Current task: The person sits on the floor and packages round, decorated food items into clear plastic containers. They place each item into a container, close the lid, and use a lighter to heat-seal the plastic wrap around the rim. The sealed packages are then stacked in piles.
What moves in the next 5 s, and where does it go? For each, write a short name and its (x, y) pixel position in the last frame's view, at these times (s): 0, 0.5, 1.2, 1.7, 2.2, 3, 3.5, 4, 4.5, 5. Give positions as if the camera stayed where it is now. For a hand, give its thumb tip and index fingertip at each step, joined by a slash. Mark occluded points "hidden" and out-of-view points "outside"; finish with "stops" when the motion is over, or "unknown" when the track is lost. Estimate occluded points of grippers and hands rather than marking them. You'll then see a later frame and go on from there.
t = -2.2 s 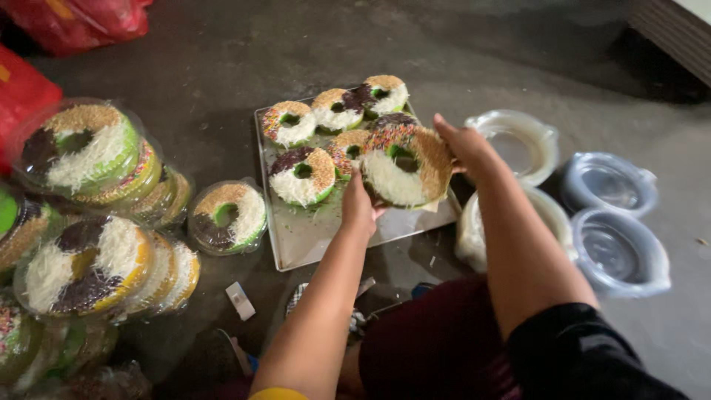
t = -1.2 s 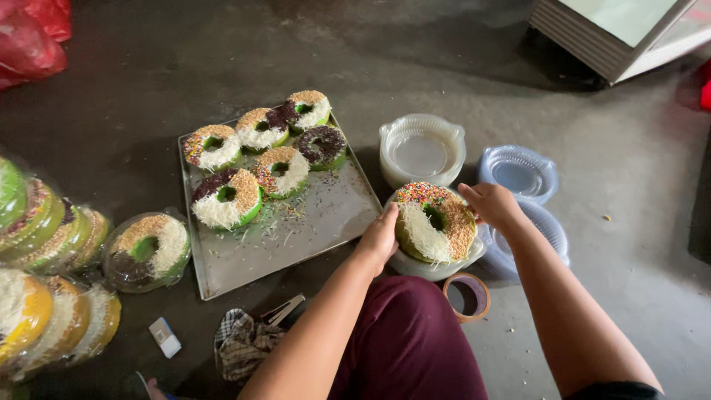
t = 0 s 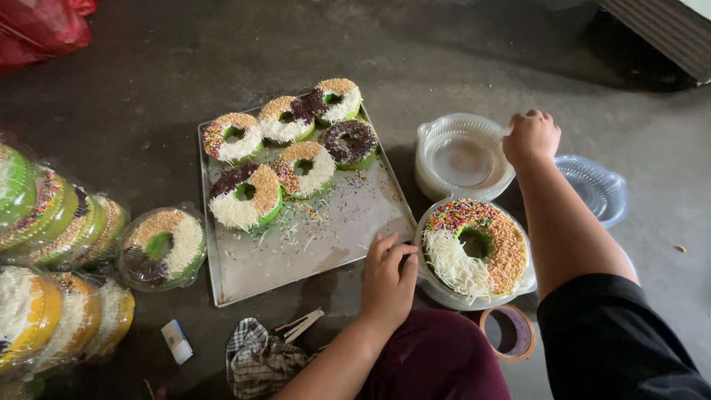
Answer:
ring cake with rainbow sprinkles, nuts and cheese: (474, 247) (474, 247) (474, 247) (478, 242) (440, 236) (444, 237) (440, 231) (206, 217) (193, 278) (107, 302)
clear plastic container base: (475, 256) (475, 254) (474, 245) (478, 242) (444, 236) (447, 236) (445, 229) (256, 194) (237, 257) (174, 271)
clear plastic lid: (467, 152) (471, 141) (520, 188) (526, 187) (436, 255) (445, 238) (440, 233) (220, 202) (206, 266) (161, 266)
left hand: (413, 258)/(412, 250) (412, 255)/(410, 246) (403, 241)/(408, 233) (424, 243)/(424, 243) (381, 239)/(388, 243) (380, 232)/(387, 242) (390, 231)/(393, 237) (194, 225)/(209, 225) (192, 297)/(197, 294) (142, 300)/(137, 279)
right hand: (506, 137)/(511, 126) (515, 118)/(553, 97) (572, 170)/(576, 166) (591, 175)/(589, 163) (469, 255)/(488, 222) (507, 250)/(506, 240) (492, 250)/(491, 257) (328, 190)/(332, 198) (296, 246)/(298, 247) (292, 318)/(273, 307)

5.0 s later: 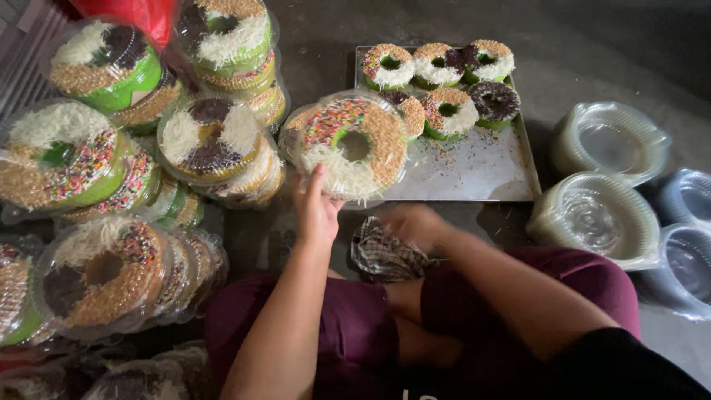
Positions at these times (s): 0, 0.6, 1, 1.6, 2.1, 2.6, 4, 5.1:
ring cake with rainbow sprinkles, nuts and cheese: (353, 146) (340, 141) (339, 141) (344, 145) (355, 147) (362, 156) (347, 181) (364, 209)
clear plastic container base: (353, 153) (340, 148) (339, 149) (346, 152) (355, 155) (362, 164) (347, 189) (364, 216)
clear plastic lid: (353, 143) (340, 138) (339, 139) (345, 142) (355, 145) (362, 154) (347, 180) (364, 208)
small metal stapler with pink tip: hidden hidden hidden (382, 216) (389, 221) (448, 178) (425, 229) (438, 184)
left hand: (321, 168)/(306, 154) (309, 167)/(297, 152) (306, 166)/(298, 153) (323, 171)/(303, 155) (331, 173)/(313, 156) (316, 169)/(325, 158) (300, 181)/(302, 151) (315, 194)/(333, 163)
right hand: (401, 235)/(383, 222) (380, 249)/(382, 233) (410, 237)/(402, 227) (382, 192)/(369, 208) (381, 197)/(374, 207) (439, 157)/(432, 165) (405, 205)/(404, 224) (421, 176)/(419, 179)

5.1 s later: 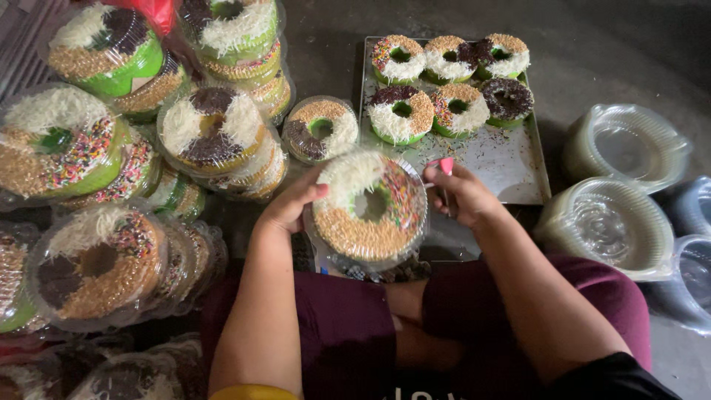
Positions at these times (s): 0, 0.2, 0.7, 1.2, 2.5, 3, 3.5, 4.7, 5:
ring cake with rainbow sprinkles, nuts and cheese: (369, 206) (371, 196) (356, 161) (358, 175) (356, 188) (360, 172) (367, 174) (389, 221) (375, 141)
clear plastic container base: (369, 213) (371, 204) (356, 169) (358, 182) (356, 195) (360, 180) (368, 182) (390, 228) (376, 149)
clear plastic lid: (369, 204) (371, 195) (356, 159) (358, 173) (356, 186) (360, 170) (367, 171) (389, 220) (375, 139)
small metal stapler with pink tip: (447, 183) (444, 182) (431, 179) (434, 202) (430, 226) (436, 235) (441, 243) stops
checkered cloth rag: (394, 272) (394, 272) (394, 272) (394, 272) (394, 272) (394, 272) (364, 269) (392, 258) (396, 256)
left hand: (319, 189)/(339, 157) (308, 157)/(338, 161) (301, 163)/(317, 148) (310, 175)/(318, 142) (315, 183)/(323, 144) (322, 172)/(325, 136) (333, 171)/(332, 134) (352, 182)/(373, 168) (289, 142)/(312, 134)
right hand: (429, 174)/(427, 176) (428, 176)/(426, 173) (407, 183)/(421, 174) (430, 174)/(418, 185) (412, 207)/(418, 223) (403, 225)/(408, 214) (380, 246)/(389, 246) (444, 189)/(413, 175) (427, 136)/(419, 132)

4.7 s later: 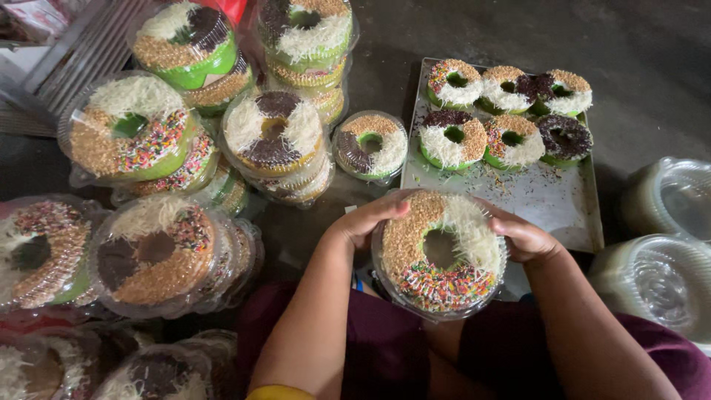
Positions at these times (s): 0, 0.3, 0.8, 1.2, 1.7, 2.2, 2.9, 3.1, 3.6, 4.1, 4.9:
ring cake with rainbow sprinkles, nuts and cheese: (441, 250) (428, 163) (374, 126) stops
ring cake with chocolate, nuts and cheese: (453, 138) (453, 138) (453, 138) (453, 138) (458, 132) (450, 192) (472, 171) (469, 168) (465, 166) (467, 169) (682, 221)
clear plastic container base: (441, 258) (428, 171) (374, 134) stops
clear plastic lid: (441, 249) (428, 161) (375, 124) stops
left hand: (404, 204)/(423, 190) (341, 153)/(363, 147) (354, 177)/(349, 156) (348, 179)/(337, 161) (384, 195)/(380, 187) (406, 200)/(430, 198) (419, 171)/(448, 159) (415, 166)/(447, 154) (408, 168)/(443, 158) (409, 172)/(433, 165) (591, 191)/(627, 191)
right hand: (497, 223)/(460, 202) (481, 165)/(470, 158) (400, 137)/(412, 131) (423, 138)/(452, 129) (433, 176)/(438, 117) (438, 218)/(434, 159) (517, 174)/(494, 174) (504, 167)/(487, 162) (485, 172)/(480, 169) (496, 165)/(480, 157) outside

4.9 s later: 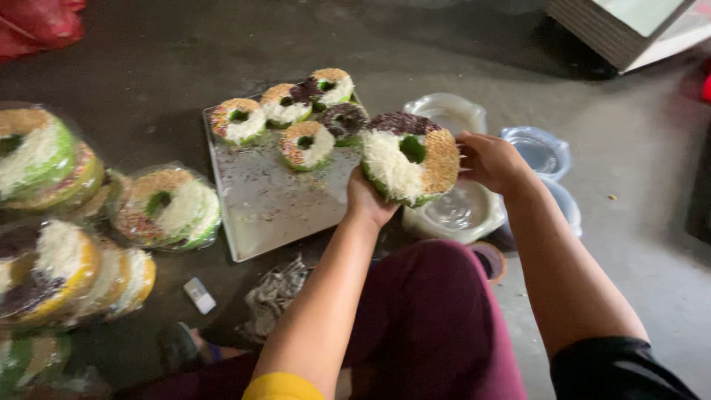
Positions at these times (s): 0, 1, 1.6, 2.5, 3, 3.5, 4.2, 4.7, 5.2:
ring cake with chocolate, nuts and cheese: (410, 156) (452, 197) (454, 197) (454, 197) (454, 197) (454, 197) (454, 197) (454, 197) (461, 191)
clear plastic container base: (455, 211) (455, 211) (455, 211) (455, 208) (454, 208) (453, 209) (454, 205) (455, 203) (460, 197)
clear plastic lid: (447, 116) (447, 116) (447, 116) (447, 116) (447, 116) (443, 128) (456, 105) (487, 107) (483, 90)
left hand: (366, 160)/(388, 147) (409, 206)/(395, 182) (394, 202)/(388, 187) (404, 215)/(402, 211) (400, 214)/(398, 209) (399, 212)/(399, 209) (402, 210)/(402, 202) (405, 205)/(402, 193) (419, 201)/(417, 204)
right hand: (465, 134)/(449, 142) (497, 182)/(496, 174) (489, 178)/(491, 176) (473, 125)/(477, 112) (472, 123)/(479, 101) (470, 130)/(479, 112) (475, 142)/(474, 128) (484, 123)/(460, 128) (490, 118)/(473, 122)

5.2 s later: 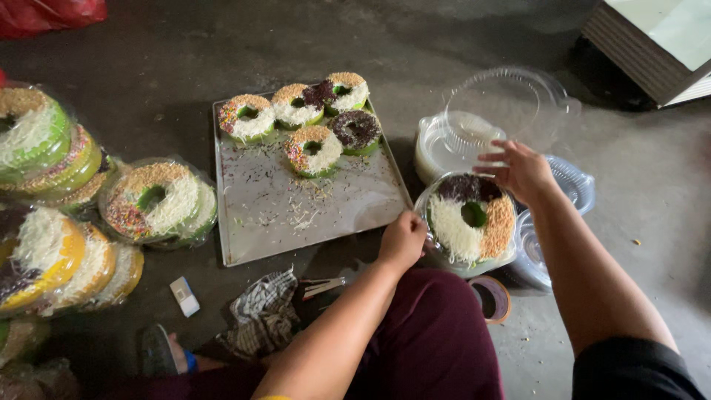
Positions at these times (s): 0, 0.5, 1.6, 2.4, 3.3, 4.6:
ring cake with chocolate, nuts and cheese: (472, 218) (434, 198) (441, 203) (401, 188) (187, 255) (185, 252)
clear plastic container base: (470, 226) (436, 206) (442, 213) (404, 196) (200, 259) (194, 257)
clear plastic lid: (508, 114) (444, 133) (438, 199) (402, 184) (213, 242) (208, 240)
small metal stapler with pink tip: (323, 287) (323, 287) (323, 287) hidden hidden (297, 258)
left hand: (426, 222)/(424, 225) (388, 209)/(391, 212) (392, 208)/(393, 210) (351, 205)/(351, 209) (177, 275)/(162, 245) (161, 275)/(170, 247)
right hand: (513, 142)/(493, 143) (473, 127)/(467, 120) (483, 244)/(469, 218) (449, 211)/(446, 212) (337, 294)/(330, 264) (277, 236)/(276, 254)

